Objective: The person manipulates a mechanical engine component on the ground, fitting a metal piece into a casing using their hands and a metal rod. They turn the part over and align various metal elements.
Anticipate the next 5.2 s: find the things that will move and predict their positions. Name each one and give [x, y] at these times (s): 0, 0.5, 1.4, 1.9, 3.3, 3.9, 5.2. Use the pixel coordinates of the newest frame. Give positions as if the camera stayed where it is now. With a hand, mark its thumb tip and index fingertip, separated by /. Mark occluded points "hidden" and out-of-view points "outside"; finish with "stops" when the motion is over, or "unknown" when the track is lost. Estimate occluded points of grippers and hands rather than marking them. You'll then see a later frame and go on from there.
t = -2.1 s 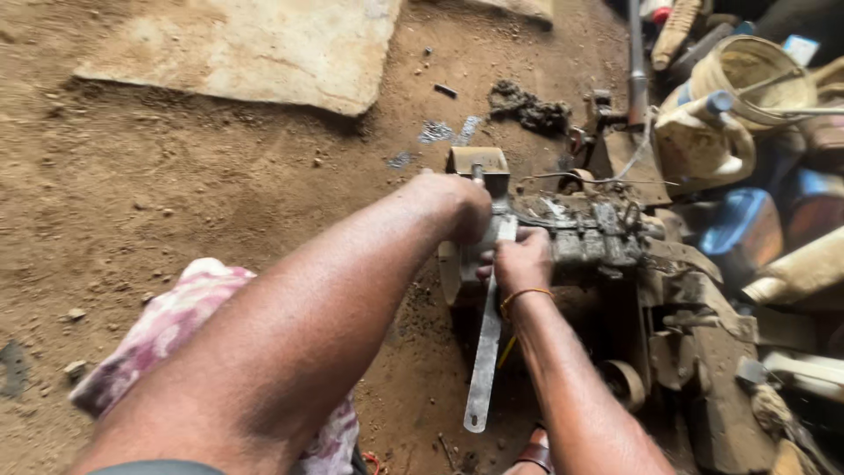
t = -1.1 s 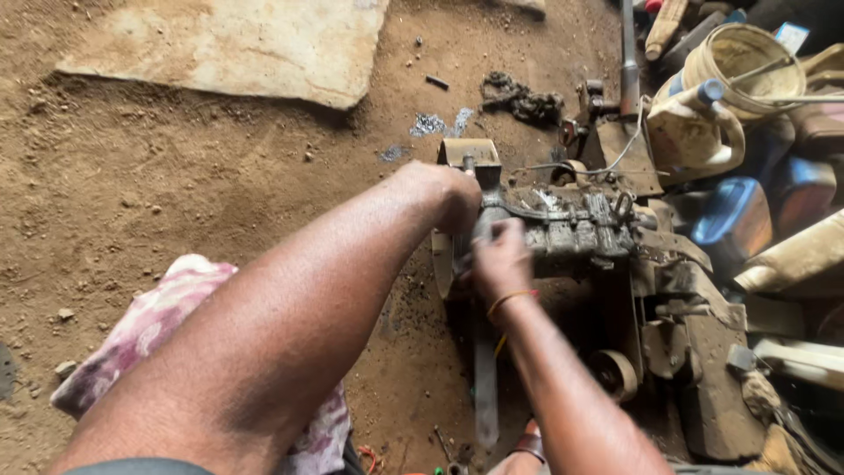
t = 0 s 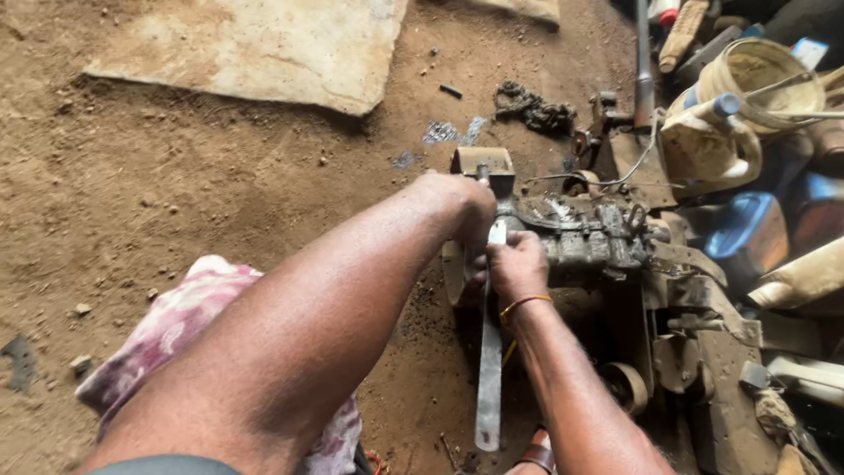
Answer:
long flat metal blade: [492, 336] [474, 336] [511, 330] [509, 341] [478, 343] [483, 348] hidden
left hand: [470, 235]/[468, 221] [473, 235]/[472, 224] [462, 232]/[461, 227] [456, 241]/[443, 229] unknown
right hand: [491, 249]/[499, 239] [487, 233]/[485, 224] [500, 238]/[504, 225] [515, 244]/[519, 232] [483, 247]/[489, 237] [466, 241]/[461, 247] [509, 265]/[503, 270]

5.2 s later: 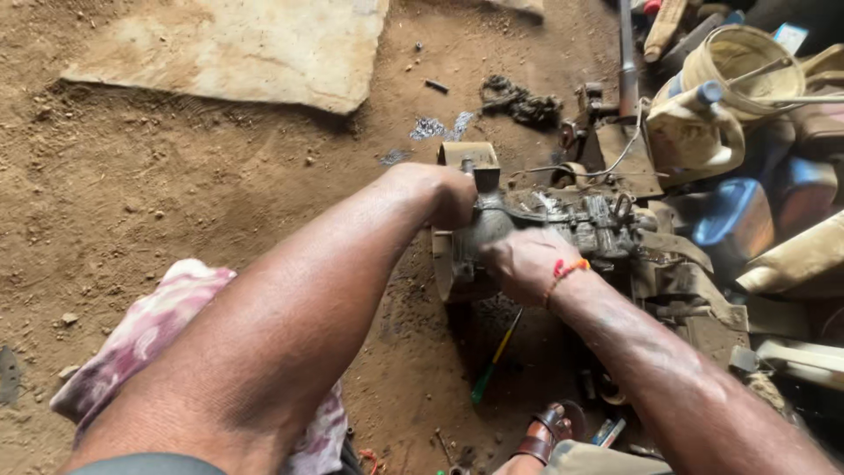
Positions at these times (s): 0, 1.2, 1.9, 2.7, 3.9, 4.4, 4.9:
long flat metal blade: hidden [540, 244] [584, 250] [563, 246] hidden [522, 271] [508, 241]
pink and white patterned cloth: [161, 325] [161, 325] [161, 325] [263, 375] [313, 369] [313, 369] hidden
left hand: [458, 221]/[452, 223] [400, 196]/[405, 152] [303, 312]/[276, 260] [310, 353]/[317, 334] [367, 248]/[382, 224] [467, 155]/[469, 150] [461, 209]/[482, 183]
right hand: [500, 257]/[495, 262] [553, 264]/[556, 244] [574, 269]/[560, 263] [552, 275]/[542, 273] [535, 276]/[538, 268] [533, 283]/[536, 260] [518, 265]/[513, 248]

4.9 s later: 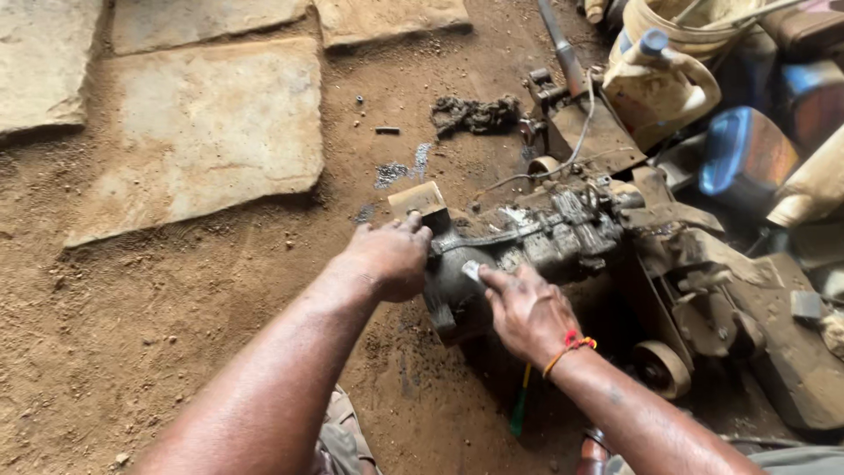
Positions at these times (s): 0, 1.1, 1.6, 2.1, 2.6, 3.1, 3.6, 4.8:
long flat metal blade: [475, 272] [477, 285] [587, 349] [600, 328] [580, 334] [604, 322] [588, 320] [491, 280]
left hand: [408, 264]/[427, 226] [396, 272]/[423, 227] [399, 272]/[423, 228] [398, 280]/[423, 229] [402, 279]/[432, 227] [404, 280]/[430, 226] [395, 285]/[428, 233] [387, 280]/[422, 231]
right hand: [491, 295]/[484, 276] [491, 308]/[486, 286] [493, 302]/[481, 283] [495, 288]/[479, 281] [484, 288]/[468, 283] [496, 275]/[480, 264] [488, 288]/[465, 270] [499, 294]/[495, 275]

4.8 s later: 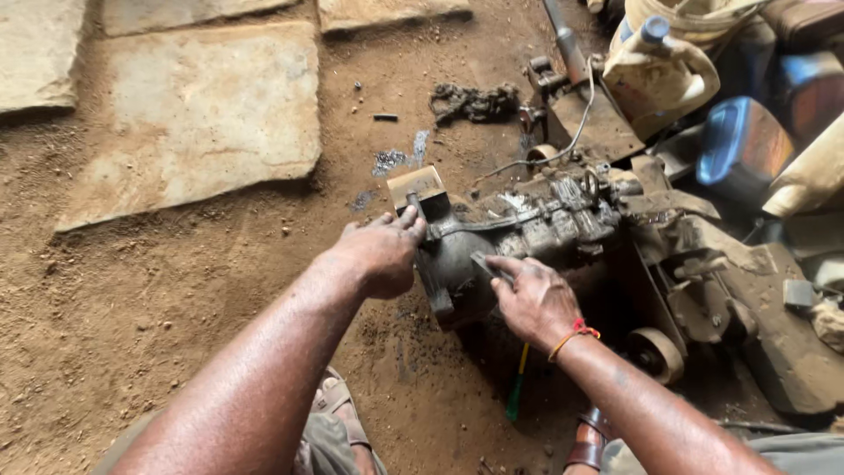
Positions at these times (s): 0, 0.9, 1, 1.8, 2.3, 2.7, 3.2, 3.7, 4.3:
long flat metal blade: [491, 267] [590, 339] [602, 338] [609, 331] [494, 278] [499, 275] hidden hidden hidden
right hand: [499, 280]/[494, 262] [494, 291]/[486, 269] [503, 284]/[498, 264] [500, 292]/[488, 269] [503, 294]/[497, 275] [507, 288]/[505, 270] [495, 289]/[496, 279] [488, 285]/[490, 284] [493, 273]/[493, 275]

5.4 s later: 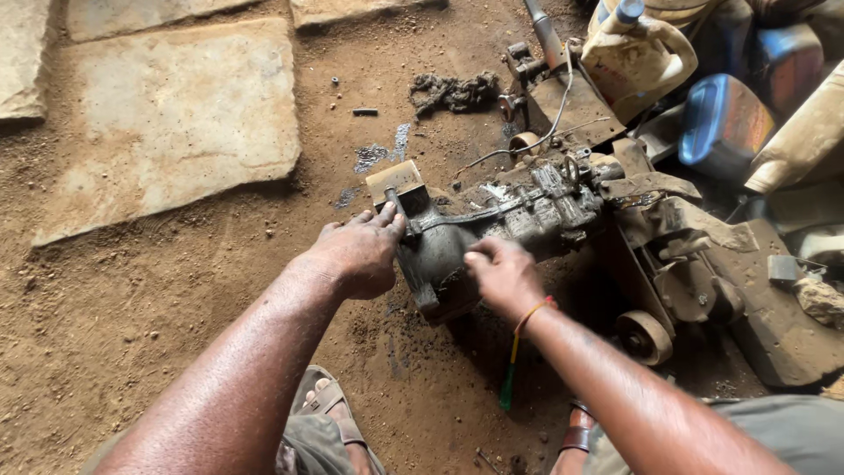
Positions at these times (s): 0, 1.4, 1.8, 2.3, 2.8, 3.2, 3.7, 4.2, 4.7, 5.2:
left hand: [373, 263]/[401, 213] [373, 264]/[400, 213] [399, 238]/[401, 220] [411, 297]/[417, 264] [417, 297]/[425, 255] [413, 294]/[425, 261] [413, 297]/[421, 267] [418, 297]/[426, 266] [417, 294]/[426, 265] [415, 288]/[425, 263]
right hand: [474, 257]/[477, 259] [504, 269]/[509, 264] [492, 266]/[492, 260] [480, 249]/[485, 249] [483, 248]/[487, 245] [499, 241]/[502, 240] [500, 244]/[502, 240] [488, 260]/[490, 257] [523, 249]/[526, 245] [511, 267]/[513, 262]

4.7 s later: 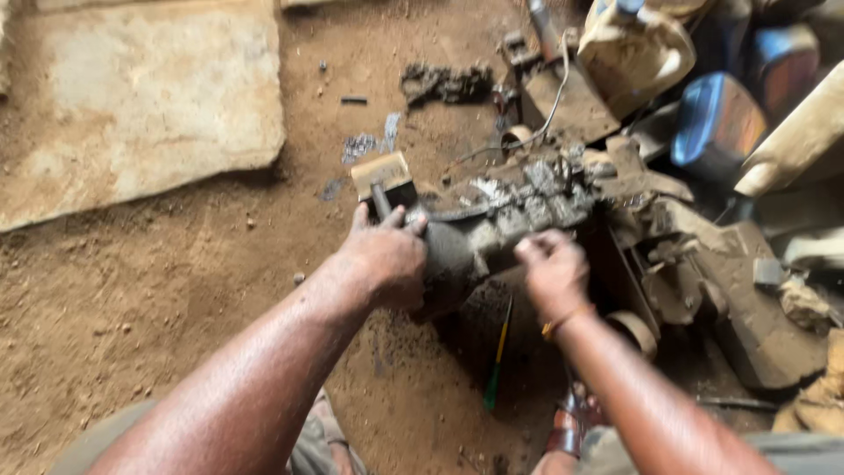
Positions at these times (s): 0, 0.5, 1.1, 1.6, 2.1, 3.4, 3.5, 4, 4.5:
right hand: [516, 244]/[519, 240] [503, 262]/[505, 257] [506, 258]/[509, 254] [518, 236]/[520, 233] [516, 224]/[520, 225] [479, 243]/[484, 238] [481, 239]/[484, 235] [478, 239]/[478, 237] [498, 230]/[496, 227]

